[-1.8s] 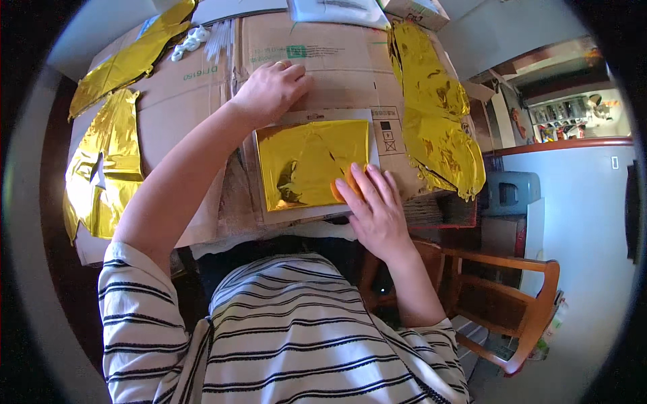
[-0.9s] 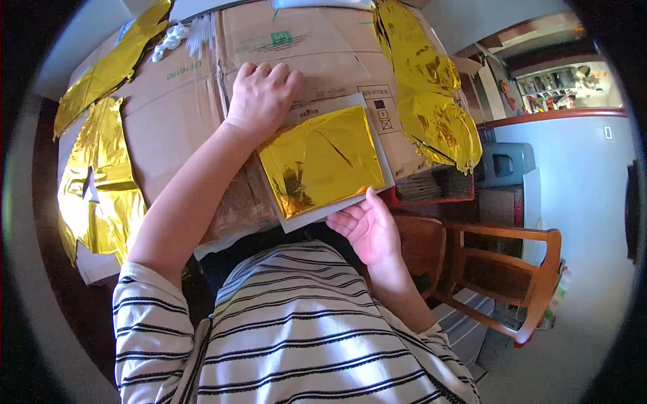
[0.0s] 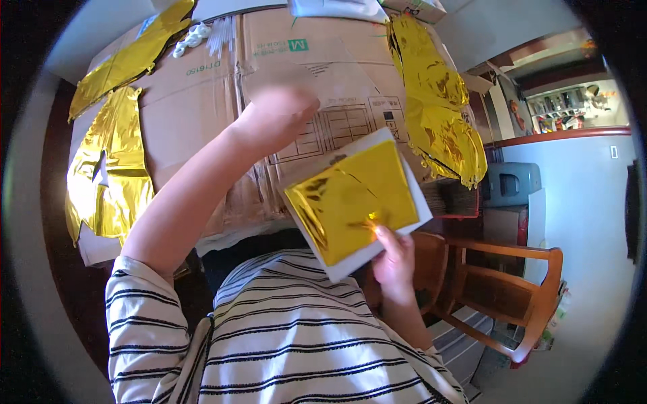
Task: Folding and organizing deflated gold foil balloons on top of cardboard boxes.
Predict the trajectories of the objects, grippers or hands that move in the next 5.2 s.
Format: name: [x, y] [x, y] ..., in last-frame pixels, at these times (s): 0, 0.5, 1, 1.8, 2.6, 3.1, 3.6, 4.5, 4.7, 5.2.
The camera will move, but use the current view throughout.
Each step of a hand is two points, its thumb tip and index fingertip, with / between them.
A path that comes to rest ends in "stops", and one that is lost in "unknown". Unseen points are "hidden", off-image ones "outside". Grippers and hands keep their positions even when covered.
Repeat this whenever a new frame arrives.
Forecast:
folded gold foil balloon on white backing card: [353, 202] [347, 200] [351, 189] [332, 192] [328, 193] [329, 192] [328, 189] [318, 183] [316, 179] [303, 177]
clear plastic bag with warning text: [321, 89] [299, 114] [311, 116] [294, 111] [286, 117] [278, 123] [273, 122] [272, 116] [281, 113] [281, 107]
left hand: [300, 119]/[303, 112] [304, 153]/[303, 149] [297, 153]/[296, 149] [329, 149]/[330, 135] [331, 152]/[330, 134] [324, 155]/[336, 138] [330, 147]/[332, 131] [279, 166]/[286, 150] [279, 151]/[275, 126] [223, 128]/[201, 118]
right hand: [380, 227]/[377, 217] [380, 215]/[376, 203] [373, 216]/[372, 206] [343, 216]/[342, 206] [350, 207]/[344, 202] [356, 209]/[347, 202] [355, 205]/[347, 203] [342, 210]/[334, 203] [340, 210]/[329, 204] [337, 212]/[323, 207]

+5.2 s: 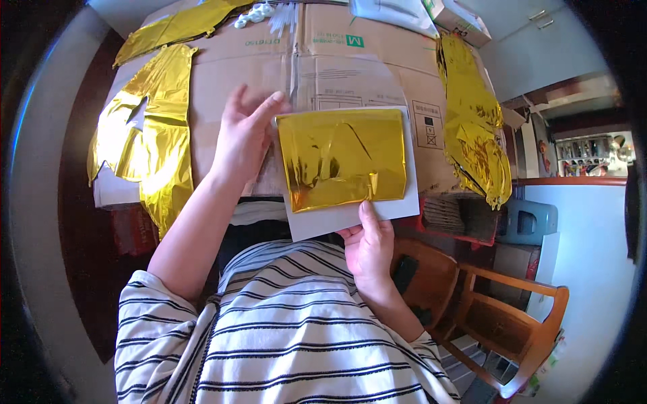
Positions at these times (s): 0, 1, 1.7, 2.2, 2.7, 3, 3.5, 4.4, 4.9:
folded gold foil balloon on white backing card: [342, 160] [324, 199] [311, 258] [310, 257] [311, 237] [328, 174] [346, 160] [344, 158] [347, 153]
clear plastic bag with warning text: [334, 91] [322, 142] [325, 210] [315, 232] [312, 225] [328, 171] [346, 160] [344, 160] [347, 155]
left hand: [276, 95]/[253, 86] [288, 196]/[283, 165] [266, 259]/[268, 211] [253, 269]/[245, 216] [264, 276]/[241, 208] [277, 211]/[265, 161] [278, 212]/[282, 173] [283, 214]/[282, 175] [291, 208]/[302, 175]
right hand: [369, 200]/[355, 193] [341, 235]/[338, 219] [368, 243]/[360, 229] [360, 264]/[353, 252] [351, 274]/[355, 237] [362, 211]/[371, 186] [379, 215]/[407, 182] [384, 214]/[404, 189] [384, 207]/[412, 183]

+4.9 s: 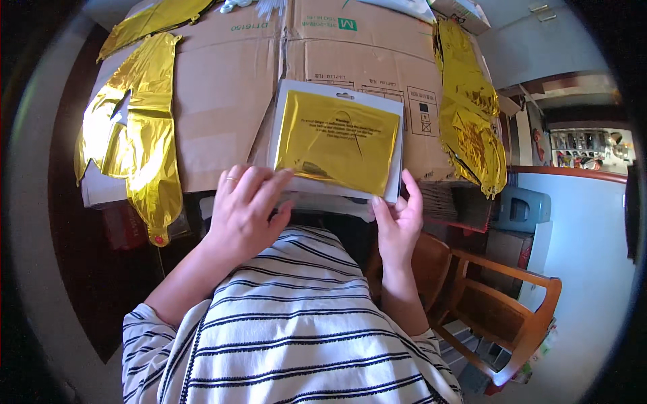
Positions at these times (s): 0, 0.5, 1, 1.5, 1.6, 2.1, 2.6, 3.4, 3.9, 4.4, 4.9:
folded gold foil balloon on white backing card: [339, 141] [345, 133] [347, 128] [344, 129] [343, 128] [346, 129] [345, 129] [343, 129] [339, 124] stops
clear plastic bag with warning text: [339, 143] [345, 136] [347, 132] [344, 131] [343, 130] [346, 131] [345, 131] [343, 131] [340, 126] stops
thin white plastic straw: hidden hidden hidden hidden hidden hidden hidden hidden hidden outside [398, 202]
left hand: [281, 200]/[291, 166] [306, 181]/[310, 172] [308, 180]/[312, 170] [305, 185]/[312, 171] [305, 185]/[312, 171] [310, 187]/[313, 175] [332, 166]/[320, 95] [330, 130]/[313, 73] [332, 173]/[333, 151] [330, 177]/[335, 153] [334, 172]/[336, 163]
right hand: [377, 196]/[405, 172] [352, 221]/[359, 204] [308, 198]/[332, 157] [310, 200]/[326, 161] [310, 199]/[326, 160] [356, 225]/[356, 217] [372, 173]/[390, 132] [366, 183]/[385, 134] [309, 18]/[317, 19] [304, 12]/[319, 18] [408, 214]/[413, 208]

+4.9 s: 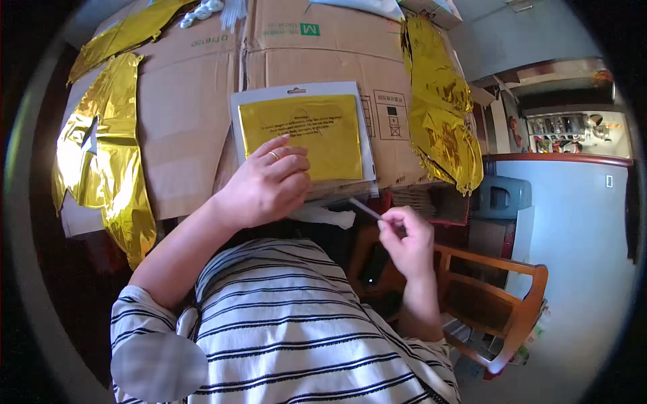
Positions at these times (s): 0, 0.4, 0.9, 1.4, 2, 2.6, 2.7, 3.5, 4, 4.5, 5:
thin white plastic straw: [370, 211] [370, 157] [365, 130] hidden hidden hidden hidden hidden hidden hidden hidden
left hand: [302, 187]/[303, 178] [306, 186]/[308, 182] [304, 186]/[309, 180] [307, 188]/[313, 178] [307, 188]/[311, 178] [305, 191]/[322, 172] [304, 193]/[324, 171] [333, 188]/[355, 165] [347, 185]/[365, 175] stops
right hand: [381, 222]/[386, 216] [380, 181]/[383, 179] [364, 168]/[375, 174] [316, 200]/[324, 169] [311, 207]/[318, 177] [320, 211]/[328, 184] [328, 215]/[333, 192] [372, 187]/[381, 177] [374, 188]/[380, 177] [375, 189]/[382, 184] [376, 188]/[385, 181]

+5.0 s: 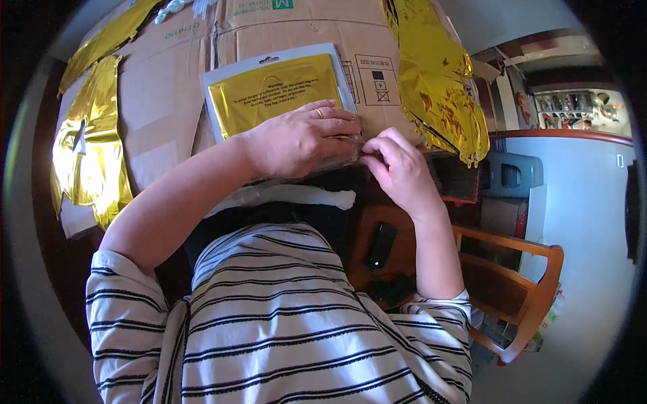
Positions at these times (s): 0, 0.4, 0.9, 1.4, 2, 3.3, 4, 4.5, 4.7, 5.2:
thin adhesive liner strip: hidden hidden hidden hidden [356, 157] [334, 181] [250, 194] hidden hidden hidden
left hand: [328, 155]/[353, 148] [325, 153]/[354, 147] [324, 152]/[354, 149] [321, 151]/[355, 148] [323, 149]/[353, 148] [325, 153]/[347, 149] [228, 222]/[225, 216] [209, 226]/[194, 223] [238, 188]/[234, 177] [220, 165]/[216, 157]
right hand: [364, 159]/[373, 150] [370, 175]/[377, 170] [364, 170]/[367, 166] [367, 158]/[371, 152] [368, 161]/[375, 151] [353, 201]/[360, 197] [352, 150]/[348, 138] [363, 167]/[354, 130] [353, 164]/[347, 134] [349, 147]/[355, 138]

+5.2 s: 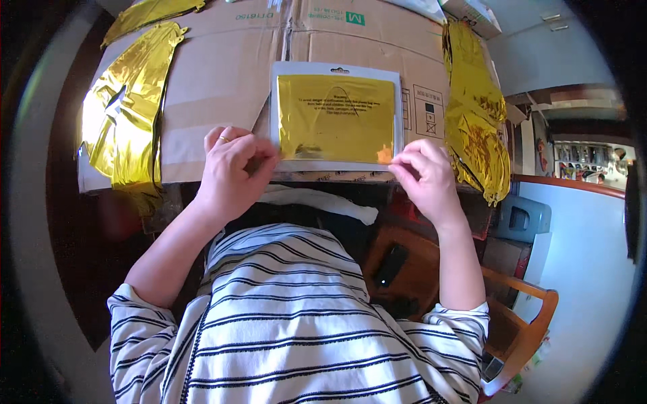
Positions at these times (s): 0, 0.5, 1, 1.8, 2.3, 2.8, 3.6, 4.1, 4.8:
folded gold foil balloon on white backing card: [337, 118] [339, 113] [329, 169] [475, 202] hidden hidden hidden hidden hidden
clear plastic bag with warning text: [337, 118] [339, 113] [329, 169] [475, 202] hidden hidden hidden hidden hidden
gold letter A foil balloon: [125, 106] [125, 106] [125, 106] [125, 106] [125, 106] [117, 113] [108, 128] [125, 103] [126, 97]
left hand: [269, 161]/[268, 152] [357, 202]/[395, 164] [303, 222]/[334, 202] [297, 243]/[316, 230] [133, 203]/[126, 187] [154, 148]/[111, 131] [135, 191]/[148, 192] [127, 142]/[130, 147] [97, 132]/[87, 129]
right hand: [392, 170]/[400, 162] [392, 159]/[411, 148] [407, 197]/[402, 199] [473, 214]/[476, 206] [453, 171]/[458, 170] [417, 191]/[424, 184] [152, 202]/[155, 204] [192, 130]/[190, 127] [195, 122]/[196, 119]

